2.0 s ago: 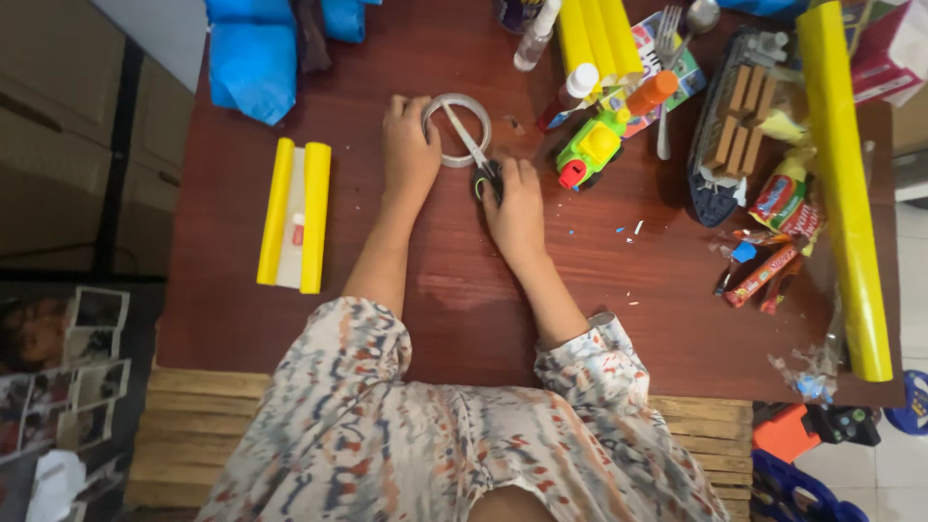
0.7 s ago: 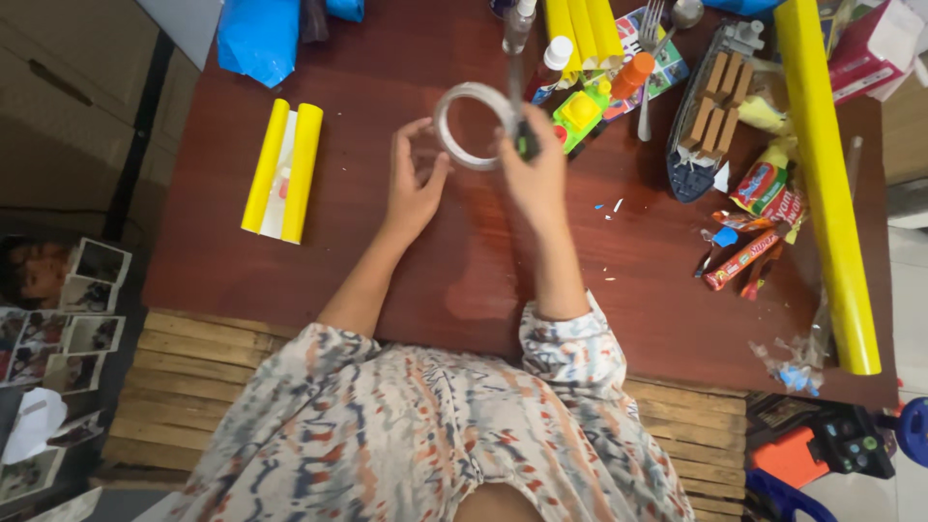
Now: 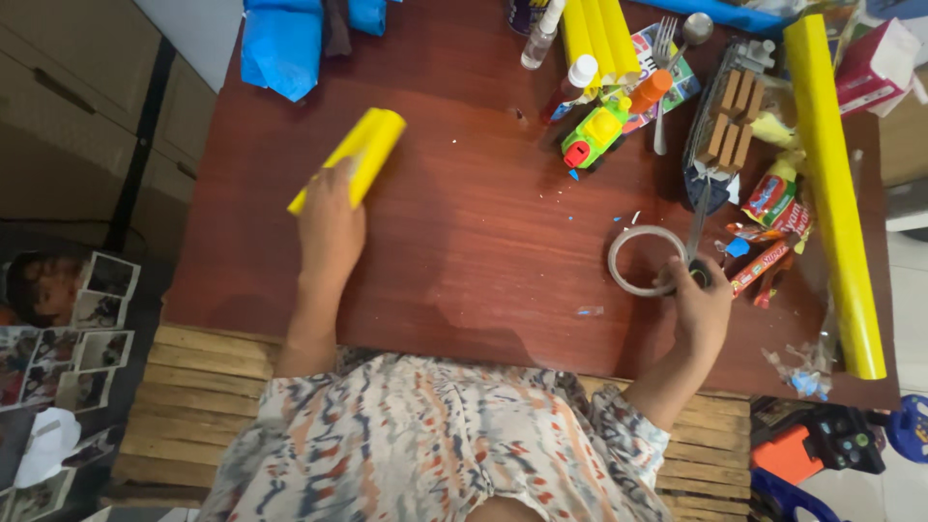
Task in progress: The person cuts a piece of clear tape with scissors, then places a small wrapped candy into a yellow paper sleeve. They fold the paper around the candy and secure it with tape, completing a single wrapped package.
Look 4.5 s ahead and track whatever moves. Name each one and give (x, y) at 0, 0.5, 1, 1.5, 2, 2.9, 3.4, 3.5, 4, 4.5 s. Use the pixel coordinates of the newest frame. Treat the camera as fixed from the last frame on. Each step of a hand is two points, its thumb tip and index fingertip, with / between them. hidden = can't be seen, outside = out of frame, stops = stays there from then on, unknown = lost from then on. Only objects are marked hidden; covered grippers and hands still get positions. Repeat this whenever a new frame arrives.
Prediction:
scissors with green and black handles: (693, 246) (673, 257) (673, 250) (681, 250) stops
curled yellow paper sheet with white inside: (348, 161) (457, 144) (459, 152) (457, 152) (459, 158) (430, 145) (432, 143) (446, 143) stops
small clear candy bottle with white collar and pink tip: (287, 195) (287, 195) (287, 195) (474, 179) (458, 179) (457, 163) (472, 176) (476, 177) (467, 182) (457, 188)
left hand: (357, 202)/(347, 160) (462, 181)/(458, 141) (444, 182)/(439, 160) (447, 192)/(446, 173) (440, 177)/(435, 149) (439, 158)/(433, 145) (452, 171)/(442, 155) (452, 173)/(445, 154) (456, 181)/(461, 154) (463, 187)/(454, 163)
right hand: (674, 261)/(674, 260) (672, 265)/(683, 264) (667, 263)/(686, 255) (656, 241)/(670, 222) (462, 188)/(474, 156) (451, 196)/(454, 187) (460, 181)/(467, 178) (464, 179)/(470, 179) (462, 184)/(469, 182) (474, 176)/(480, 173)

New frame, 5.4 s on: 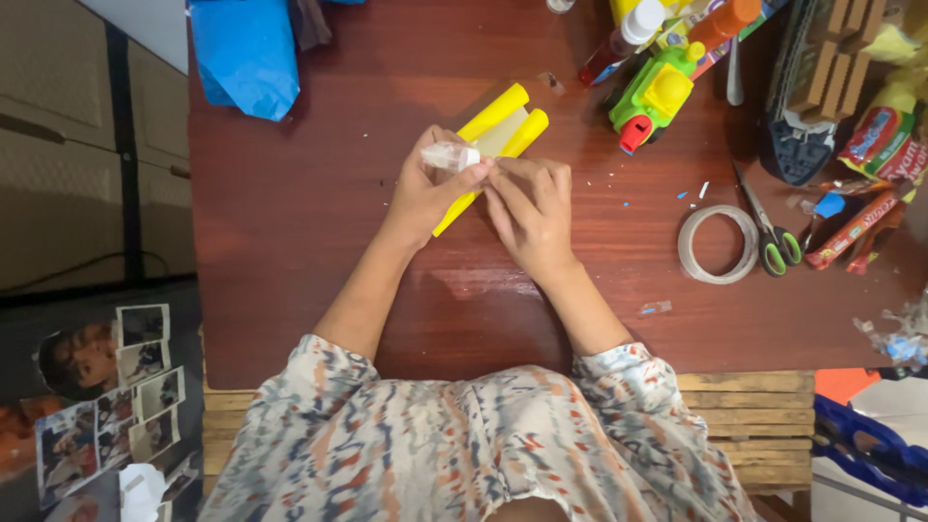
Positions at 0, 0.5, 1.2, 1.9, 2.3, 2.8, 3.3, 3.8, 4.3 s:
small clear candy bottle with white collar and pink tip: (458, 157) (465, 165) (464, 185) (469, 186) (469, 180) (460, 175) stops
left hand: (481, 166)/(463, 154) (491, 189)/(476, 144) (489, 191)/(486, 175) (493, 191)/(489, 169) (493, 189)/(490, 165) (490, 180)/(487, 169) (479, 171)/(476, 166) (487, 189)/(488, 169) (487, 175)/(490, 171)
right hand: (487, 191)/(489, 169) (500, 191)/(500, 175) (506, 191)/(504, 179) (510, 177)/(512, 169) (512, 174)/(513, 171) (498, 184)/(503, 173) (493, 187)/(496, 170) (501, 189)/(502, 177) (500, 186)/(515, 174)

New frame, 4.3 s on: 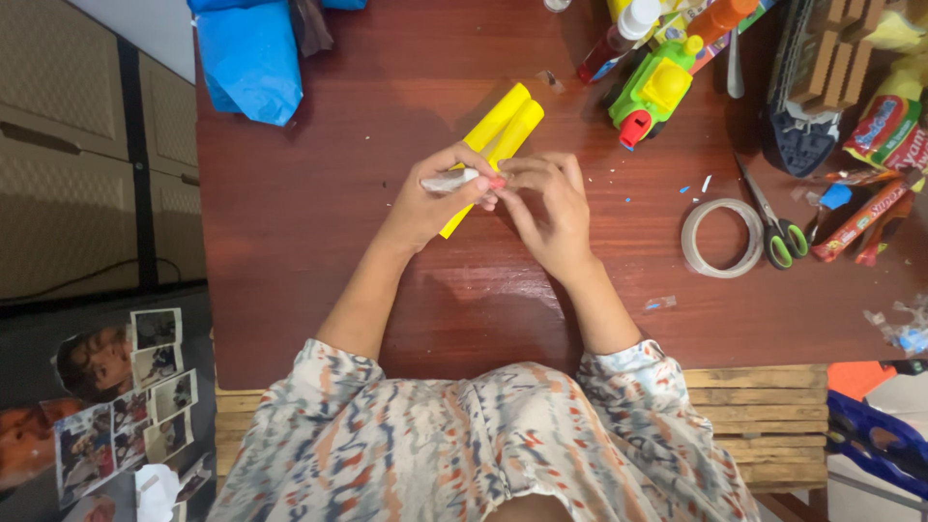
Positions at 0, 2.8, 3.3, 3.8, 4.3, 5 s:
small clear candy bottle with white collar and pink tip: (458, 180) (390, 127) (390, 126) (391, 131) (400, 139) (405, 141)
left hand: (485, 181)/(488, 177) (417, 118)/(419, 117) (416, 118)/(420, 116) (419, 122)/(420, 119) (429, 131)/(426, 126) (434, 134)/(431, 127)

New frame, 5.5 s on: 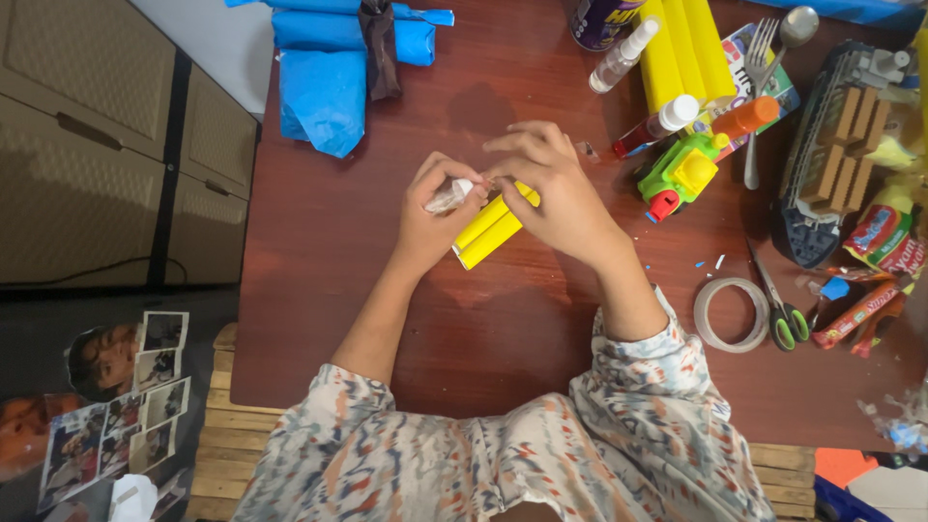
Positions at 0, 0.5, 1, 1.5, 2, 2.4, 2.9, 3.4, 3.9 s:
small clear candy bottle with white collar and pink tip: (454, 191) (454, 190) (453, 190) (450, 187) (440, 184) (430, 179) stops
left hand: (479, 191)/(478, 183) (480, 190)/(475, 182) (481, 189)/(478, 183) (478, 185)/(474, 178) (465, 175)/(457, 170) (452, 170)/(446, 168) (446, 167)/(441, 166) (438, 165)/(437, 164) (434, 161)/(437, 164)
right hand: (504, 190)/(491, 181) (500, 195)/(488, 187) (502, 192)/(490, 180) (502, 191)/(489, 179) (488, 196)/(478, 176) (473, 201)/(466, 176) (465, 206)/(458, 174) (459, 206)/(450, 171) (464, 202)/(450, 171)

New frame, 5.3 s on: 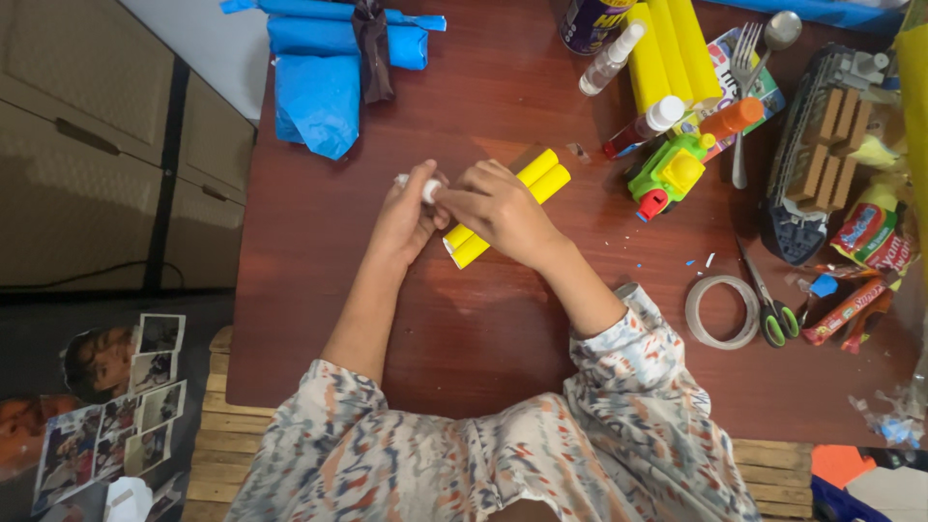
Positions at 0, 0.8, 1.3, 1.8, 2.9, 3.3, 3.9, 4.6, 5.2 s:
curled yellow paper sheet with white inside: (506, 207) (506, 207) (513, 208) (524, 210) (517, 189) (514, 191) (529, 184) (537, 193) (534, 191)
small clear candy bottle with white collar and pink tip: (426, 188) (448, 163) (533, 155) (559, 172) (525, 197) (515, 204) (527, 195) (515, 199) (518, 211)
left hand: (427, 162)/(440, 181) (440, 164)/(465, 163) (483, 189)/(494, 185) (501, 207)/(505, 195) (470, 184)/(471, 178) (493, 211)/(483, 190) (479, 193)/(495, 180) (491, 198)/(514, 178) (508, 205)/(509, 187)
right hand: (453, 209)/(437, 190) (474, 174)/(469, 162) (550, 171)/(552, 165) (574, 192)/(581, 180) (537, 220)/(551, 209) (526, 224)/(541, 214) (534, 222)/(548, 219) (517, 225)/(532, 203) (516, 230)/(521, 201)

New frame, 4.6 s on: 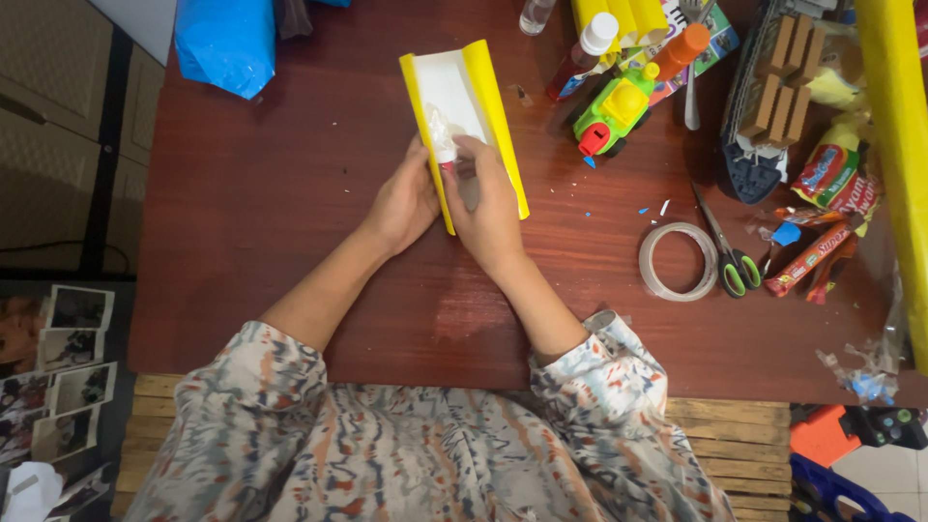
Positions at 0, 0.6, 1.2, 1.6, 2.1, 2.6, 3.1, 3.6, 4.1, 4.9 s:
small clear candy bottle with white collar and pink tip: (442, 144) (446, 157) (453, 150) (458, 145) (459, 152) (494, 158) (608, 181) (644, 179) (682, 177) (682, 177)
bottle with orange cap: (680, 51) (680, 51) (680, 51) (680, 51) (680, 51) (680, 51) (680, 51) (680, 51) (693, 41) (500, 136)
left hand: (420, 146)/(446, 125) (438, 154)/(442, 135) (441, 156)/(453, 137) (419, 140)/(382, 99) (436, 162)/(437, 146) (442, 158)/(450, 130) (456, 176)/(454, 131) (461, 181)/(454, 129) (463, 181)/(455, 123) (451, 187)/(437, 112)
right hand: (446, 173)/(459, 146) (444, 178)/(447, 144) (446, 179)/(446, 149) (470, 180)/(465, 153) (469, 191)/(458, 165) (493, 190)/(490, 163) (625, 196)/(616, 179) (673, 170)/(687, 153) (689, 57)/(716, 13) (513, 155)/(527, 125)

